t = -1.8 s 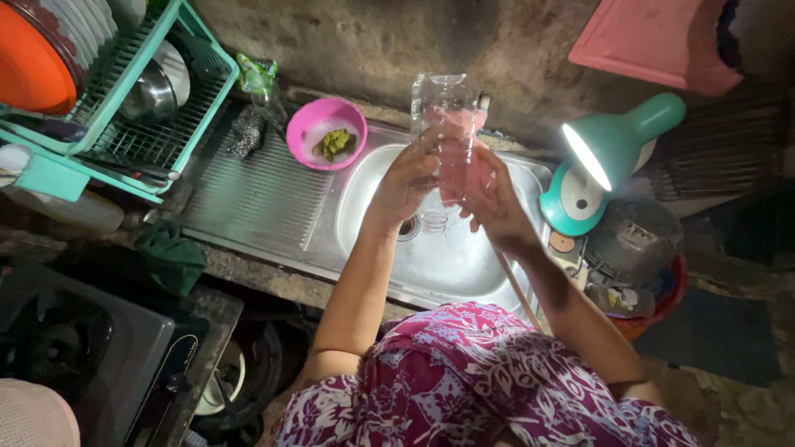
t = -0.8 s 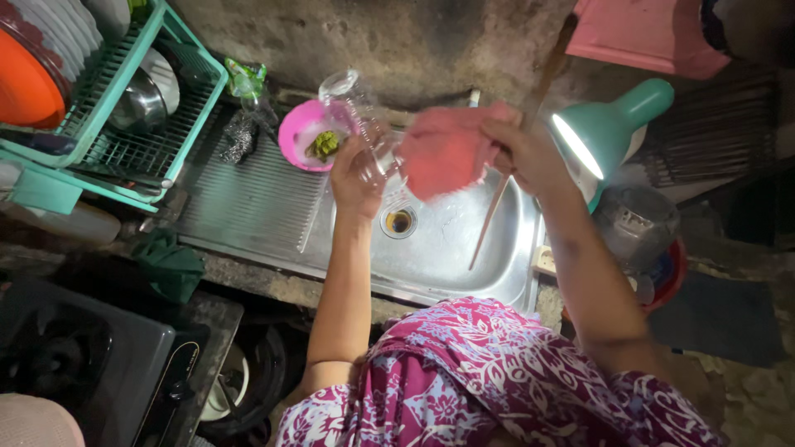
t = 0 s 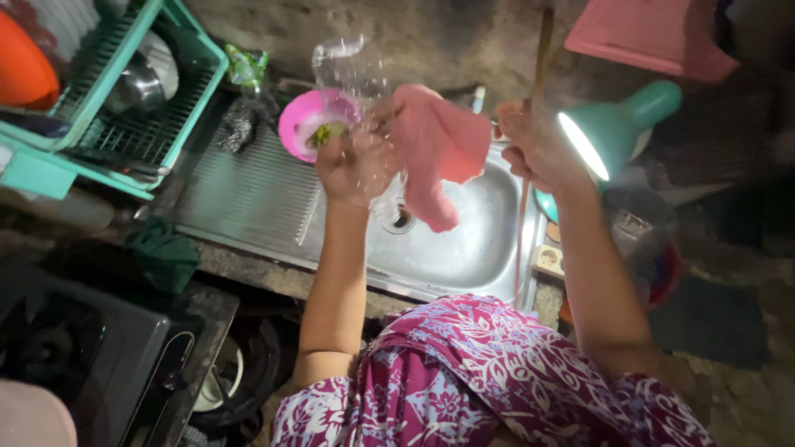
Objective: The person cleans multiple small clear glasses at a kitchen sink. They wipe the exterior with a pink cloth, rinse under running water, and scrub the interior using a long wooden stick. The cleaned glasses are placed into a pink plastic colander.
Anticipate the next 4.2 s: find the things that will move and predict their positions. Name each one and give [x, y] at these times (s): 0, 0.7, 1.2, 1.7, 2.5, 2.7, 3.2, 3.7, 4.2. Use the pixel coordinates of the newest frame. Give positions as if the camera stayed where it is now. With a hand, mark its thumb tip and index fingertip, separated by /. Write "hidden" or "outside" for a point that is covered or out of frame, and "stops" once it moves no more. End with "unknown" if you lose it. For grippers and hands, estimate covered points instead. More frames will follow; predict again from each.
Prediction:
clear plastic bottle: [356, 118] [395, 138] [404, 200] [355, 139] [350, 155] [328, 157] [429, 197] [394, 173] [386, 198]
pink cloth: [437, 147] [439, 156] [474, 177] [396, 166] [439, 166] [454, 157] [458, 205] [435, 172] [445, 142]
long wooden stick: [530, 155] [495, 176] [514, 174] [517, 160] [505, 137] [513, 143] [475, 146] [474, 158] [492, 139]
left hand: [335, 144]/[388, 109] [368, 149]/[424, 119] [387, 230]/[428, 180] [328, 150]/[368, 121] [321, 182]/[378, 140] [323, 192]/[354, 136] [421, 221]/[442, 171] [374, 176]/[416, 151] [361, 204]/[406, 157]
right hand: [506, 123]/[504, 119] [450, 181]/[466, 130] [485, 147]/[486, 146] [521, 123]/[501, 128] [474, 155]/[473, 159] [485, 142]/[481, 141] [461, 153]/[449, 139] [447, 182]/[450, 139] [460, 136]/[463, 128]

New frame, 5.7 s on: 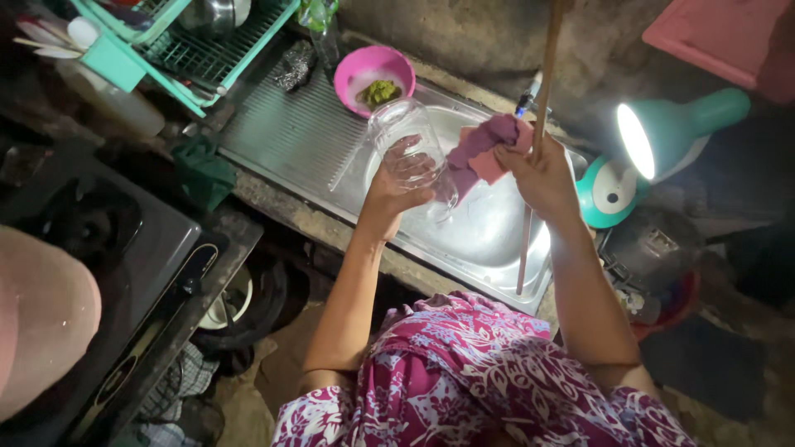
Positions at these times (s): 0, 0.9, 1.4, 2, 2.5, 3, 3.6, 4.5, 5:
clear plastic bottle: [412, 155] [399, 246] [164, 314] outside outside outside hidden hidden hidden
pink cloth: [484, 149] [420, 202] [303, 258] outside outside outside outside hidden hidden
long wooden stick: [539, 143] [451, 185] [319, 223] [27, 266] [95, 255] outside outside outside outside
left hand: [430, 198]/[412, 141] [388, 287]/[386, 205] [197, 336]/[146, 285] outside outside outside outside outside outside
right hand: [498, 151]/[503, 133] [428, 227]/[412, 208] [294, 270]/[292, 256] outside outside outside outside outside outside

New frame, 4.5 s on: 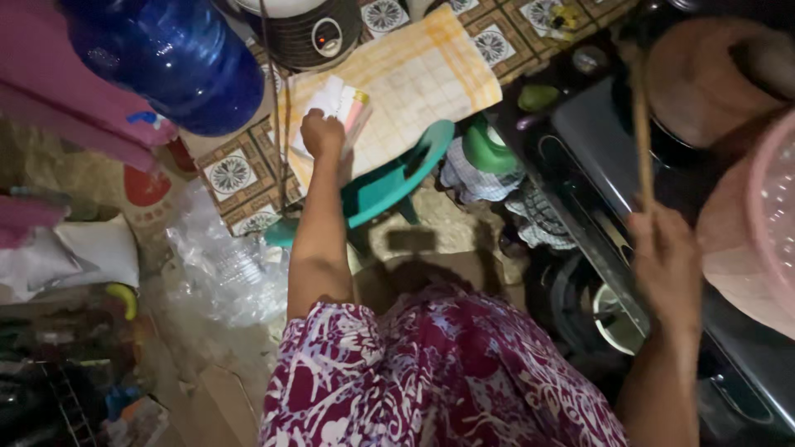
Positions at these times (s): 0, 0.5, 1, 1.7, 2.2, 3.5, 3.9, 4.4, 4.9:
long wooden stick: [645, 186] [427, 151] [419, 119] [434, 89] [445, 99] outside outside outside outside
pink and white tissue pack: [338, 115] [354, 129] [350, 131] [361, 136] [356, 160] [356, 160] [356, 160] hidden hidden
white paper tissue: hidden hidden hidden [405, 111] [415, 123] [716, 315] outside outside outside
white paper tissue: hidden hidden hidden [357, 106] [349, 97] [679, 272] hidden hidden hidden
left hand: [331, 116]/[324, 114] [337, 131]/[326, 122] [339, 95]/[335, 96] [352, 129]/[332, 111] [348, 77]/[350, 80] [756, 248]/outside outside outside outside
right hand: [634, 216]/[633, 207] [431, 163]/[427, 144] [411, 141]/[419, 122] [421, 117]/[425, 102] [430, 136]/[436, 124] [752, 324]/[769, 299] outside outside outside

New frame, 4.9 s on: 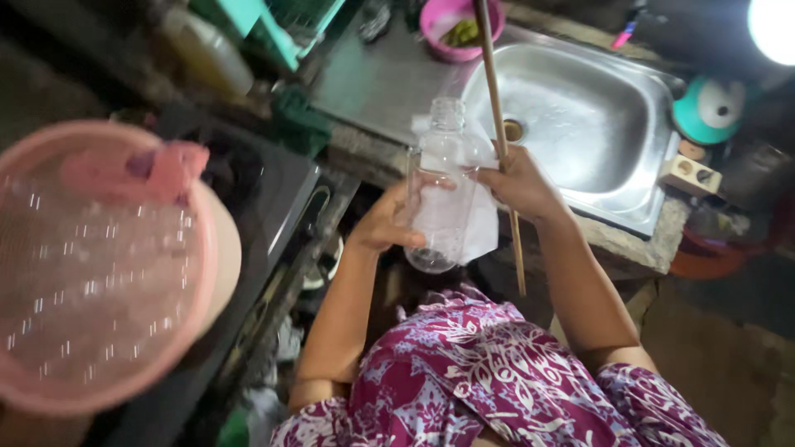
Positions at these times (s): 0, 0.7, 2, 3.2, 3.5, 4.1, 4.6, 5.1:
clear plastic bottle: [441, 186] [561, 56] [606, 143] [617, 144] [618, 130] [635, 115] [671, 112] [673, 114]
long wooden stick: [502, 143] [701, 104] [759, 110] [743, 109] [762, 80] [793, 71] outside outside
pink plastic colander: [99, 263] [99, 263] [99, 263] [181, 196] [202, 210] [272, 115] [433, 47] [445, 55]
white paper tissue: [462, 192] [595, 101] [698, 77] [679, 86] [683, 70] [710, 52] [757, 47] [760, 49]
left hand: [417, 244]/[447, 184] [538, 96]/[573, 73] [593, 194]/[590, 114] [230, 196]/[236, 200] [201, 239]/[211, 235] [258, 188]/[252, 178] [419, 156]/[419, 155] [438, 157]/[429, 149]
right hand: [468, 173]/[473, 172] [715, 120]/[695, 115] [715, 84]/[724, 73] [683, 127]/[711, 110] [685, 112]/[714, 95] [707, 98]/[737, 79] [748, 99]/[779, 80] [752, 101]/[780, 82]

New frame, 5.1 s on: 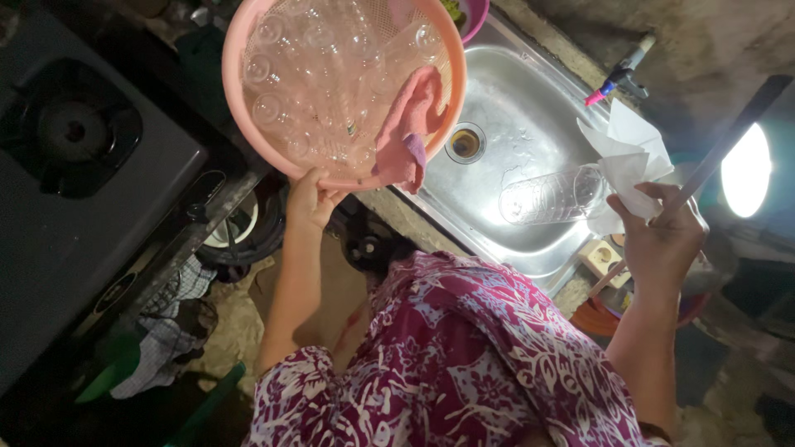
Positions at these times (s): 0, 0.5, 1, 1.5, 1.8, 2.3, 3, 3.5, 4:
clear plastic bottle: [553, 196] [541, 193] [546, 199] [542, 195] [554, 181] [550, 185] [552, 188] [538, 155] [522, 184]
pink cloth: [407, 128] [415, 123] [382, 92] [332, 59] outside outside outside outside outside
long wooden stick: [683, 199] [665, 187] [679, 198] [677, 178] [686, 169] [665, 176] [671, 179] [668, 126] [654, 168]
pink plastic colander: [344, 77] [365, 83] stops
white paper tissue: [627, 161] [609, 156] [615, 162] [613, 154] [626, 142] [616, 149] [621, 147] [608, 100] [593, 191]
left hand: [326, 172]/[317, 157] [406, 138]/[382, 130] [381, 68]/[369, 32] [317, 1]/outside outside outside outside [539, 188]/[558, 83] [503, 193]/[538, 149]
right hand: [612, 205]/[635, 195] [598, 196]/[621, 189] [608, 202]/[636, 197] [601, 190]/[632, 176] [617, 179]/[642, 169] [606, 185]/[632, 171] [612, 188]/[636, 174] [613, 156]/[630, 122] [630, 144]/[623, 172]

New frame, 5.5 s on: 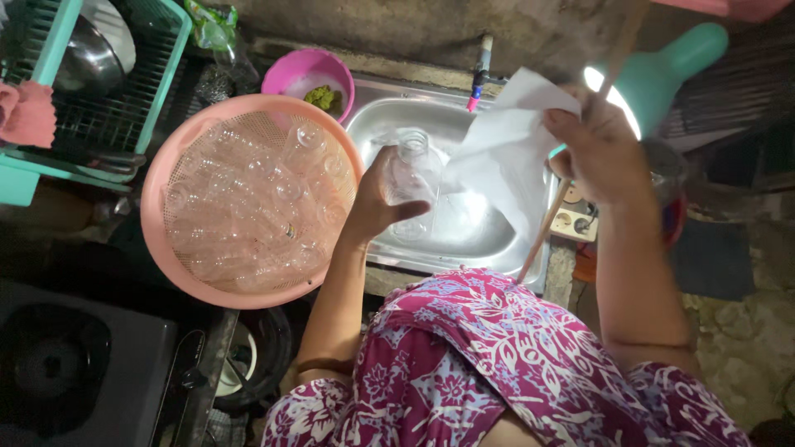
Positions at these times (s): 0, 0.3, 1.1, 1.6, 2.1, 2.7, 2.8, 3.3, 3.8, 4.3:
clear plastic bottle: [411, 184] [444, 190] [453, 226] [443, 228] [447, 227] [433, 186] [428, 177] [438, 177] [442, 176] [435, 181]
long wooden stick: [581, 137] [552, 176] [499, 127] [488, 167] [508, 126] [586, 120] [604, 130] [588, 167] [545, 179] [491, 185]
white paper tissue: [512, 149] [486, 138] [492, 188] [468, 164] [472, 186] [444, 172] [445, 165] [440, 183] [424, 173] [398, 179]
white paper tissue: [404, 186] [435, 199] [438, 207] [429, 199] [433, 190] [397, 161] [397, 146] [410, 141] [416, 134] [262, 116]
left hand: [424, 208]/[411, 150] [459, 224]/[430, 143] [465, 256]/[457, 181] [461, 233]/[435, 164] [469, 250]/[461, 176] [454, 221]/[427, 152] [454, 214]/[428, 146] [454, 208]/[448, 145] [460, 224]/[444, 138] [220, 118]/[212, 108]
right hand: [549, 113]/[545, 109] [523, 131]/[532, 103] [491, 194]/[474, 160] [478, 202]/[470, 168] [483, 183]/[489, 175] [624, 159]/[621, 110] [662, 151]/[653, 113] [642, 193]/[605, 161] [506, 183]/[481, 157] [509, 197]/[492, 175]

